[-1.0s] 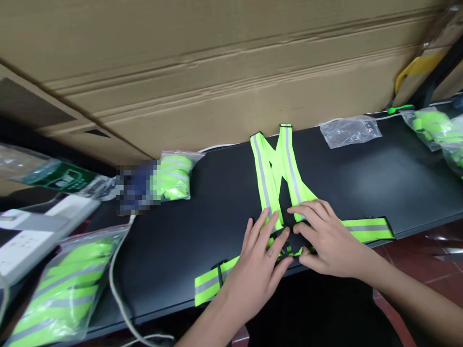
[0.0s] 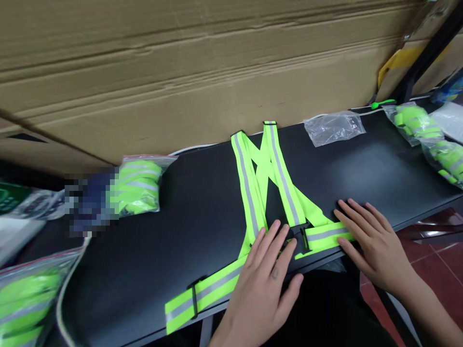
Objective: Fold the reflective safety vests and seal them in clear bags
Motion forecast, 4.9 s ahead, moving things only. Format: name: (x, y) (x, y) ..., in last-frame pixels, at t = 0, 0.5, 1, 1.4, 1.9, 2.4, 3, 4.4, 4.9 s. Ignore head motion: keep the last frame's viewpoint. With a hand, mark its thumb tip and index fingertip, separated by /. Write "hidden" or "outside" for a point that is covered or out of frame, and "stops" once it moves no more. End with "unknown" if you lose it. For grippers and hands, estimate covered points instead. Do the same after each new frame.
left hand: (297, 274)/(300, 241) (313, 264)/(308, 230) (330, 267)/(318, 226) (310, 244)/(316, 226) (296, 251)/(283, 218) (257, 176)/(232, 167) (239, 141)/(237, 142) unknown
right hand: (340, 238)/(333, 212) (304, 172)/(294, 148) (261, 163)/(265, 141) (229, 143)/(247, 144) (229, 133)/(235, 137) (228, 129)/(235, 134) (232, 135)/(228, 121) (232, 172)/(224, 147) (234, 173)/(219, 150)

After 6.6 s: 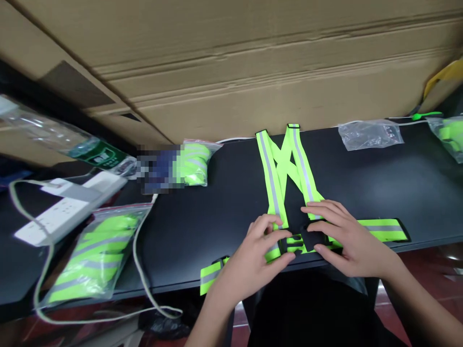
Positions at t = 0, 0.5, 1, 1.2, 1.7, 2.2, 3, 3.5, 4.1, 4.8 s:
neon green reflective strap vest: (293, 207) (292, 206) (290, 206) (290, 205) (289, 203) (293, 201) (304, 199) (306, 201) (302, 205) (307, 201)
left hand: (290, 253)/(293, 240) (291, 249)/(293, 234) (290, 247)/(292, 233) (290, 247)/(292, 233) (294, 248)/(292, 221) (281, 248)/(285, 232) (326, 261)/(327, 242) (329, 270)/(334, 246) (283, 267)/(282, 252) (302, 232)/(292, 224)
right hand: (318, 246)/(308, 236) (318, 241)/(310, 232) (315, 243)/(306, 231) (316, 242)/(306, 231) (300, 250)/(292, 234) (297, 249)/(296, 236) (389, 214)/(396, 232) (381, 217)/(385, 204) (301, 262)/(297, 244) (292, 275)/(297, 243)

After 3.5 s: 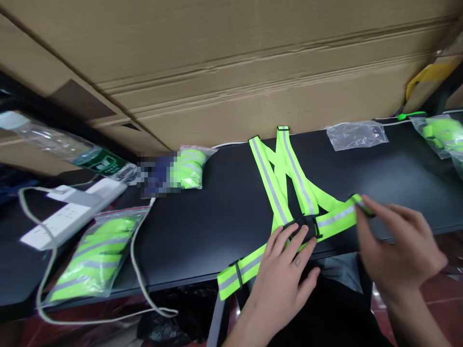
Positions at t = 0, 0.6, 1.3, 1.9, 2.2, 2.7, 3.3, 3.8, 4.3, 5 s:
neon green reflective strap vest: (294, 200) (288, 203) (294, 200) (296, 191) (296, 189) (291, 190) (289, 189) stops
left hand: (315, 264)/(319, 241) (269, 263)/(269, 248) (282, 225)/(273, 219) (332, 225)/(333, 219) (322, 225)/(325, 220) (316, 236)/(322, 225) (314, 237)/(323, 230) (313, 238)/(323, 229) (312, 238)/(319, 226) (314, 238)/(322, 226)
right hand: (360, 211)/(363, 198) (288, 258)/(284, 240) (279, 270)/(284, 239) (294, 274)/(291, 257) (299, 269)/(290, 250) (341, 198)/(338, 193) (313, 198)/(303, 189) (311, 204)/(299, 197) (310, 204)/(298, 197) (304, 205)/(294, 186)

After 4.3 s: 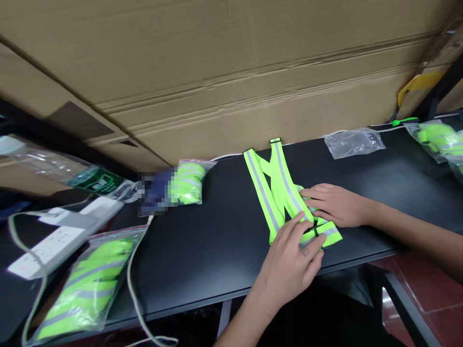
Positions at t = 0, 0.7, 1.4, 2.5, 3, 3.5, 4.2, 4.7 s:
neon green reflective strap vest: (289, 200) (289, 201) (293, 206) (292, 204) (291, 210) (294, 214) (294, 216) (290, 215)
left hand: (319, 251)/(326, 238) (321, 252)/(329, 238) (293, 208)/(293, 202) (303, 235)/(305, 220) (288, 246)/(254, 213) (253, 249)/(230, 238) (216, 269)/(220, 246) (266, 262)/(249, 248)
right hand: (314, 215)/(301, 208) (309, 216)/(297, 196) (306, 221)/(294, 190) (320, 261)/(313, 251) (321, 266)/(314, 242) (383, 218)/(389, 210) (381, 215)/(378, 211) (325, 233)/(310, 224)

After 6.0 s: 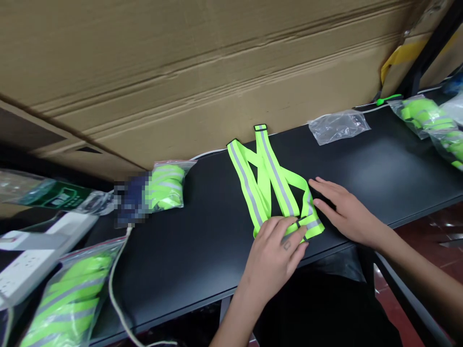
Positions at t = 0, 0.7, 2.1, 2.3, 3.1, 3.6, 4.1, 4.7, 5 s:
neon green reflective strap vest: (276, 193) (274, 196) (268, 205) (270, 208) (281, 225) (273, 207) (270, 204) (278, 219) (273, 206)
left hand: (302, 242)/(307, 232) (302, 245)/(308, 235) (286, 264)/(290, 244) (283, 269)/(289, 250) (279, 286)/(293, 276) (269, 239)/(270, 226) (268, 249)/(267, 232) (269, 268)/(272, 254) (258, 222)/(262, 219)
right hand: (317, 201)/(307, 184) (299, 206)/(285, 192) (310, 238)/(296, 211) (310, 264)/(295, 219) (323, 257)/(304, 252) (295, 235)/(296, 219) (306, 237)/(295, 228) (309, 260)/(302, 245) (289, 215)/(286, 205)

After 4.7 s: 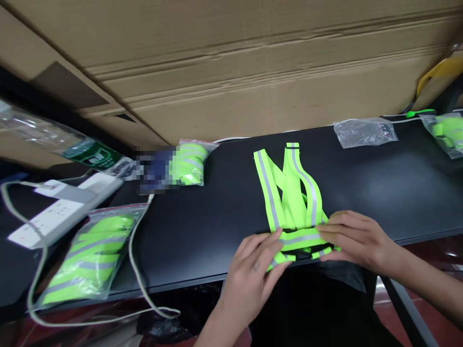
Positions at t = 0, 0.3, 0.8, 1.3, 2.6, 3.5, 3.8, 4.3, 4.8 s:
neon green reflective strap vest: (295, 212) (291, 199) (290, 199) (291, 202) (304, 231) (297, 228) (305, 232) (290, 208) (298, 204)
left hand: (282, 257)/(286, 244) (275, 212)/(277, 210) (271, 218)/(280, 206) (283, 230)/(300, 211) (295, 264)/(304, 245) (293, 253)/(291, 229) (296, 246)/(296, 237) (282, 190)/(278, 165) (268, 158)/(269, 153)
right hand: (323, 256)/(318, 241) (307, 209)/(304, 200) (313, 227)/(309, 210) (319, 230)/(309, 209) (318, 255)/(321, 244) (315, 252)/(309, 231) (313, 241)/(317, 235) (290, 214)/(283, 195) (289, 220)/(280, 195)

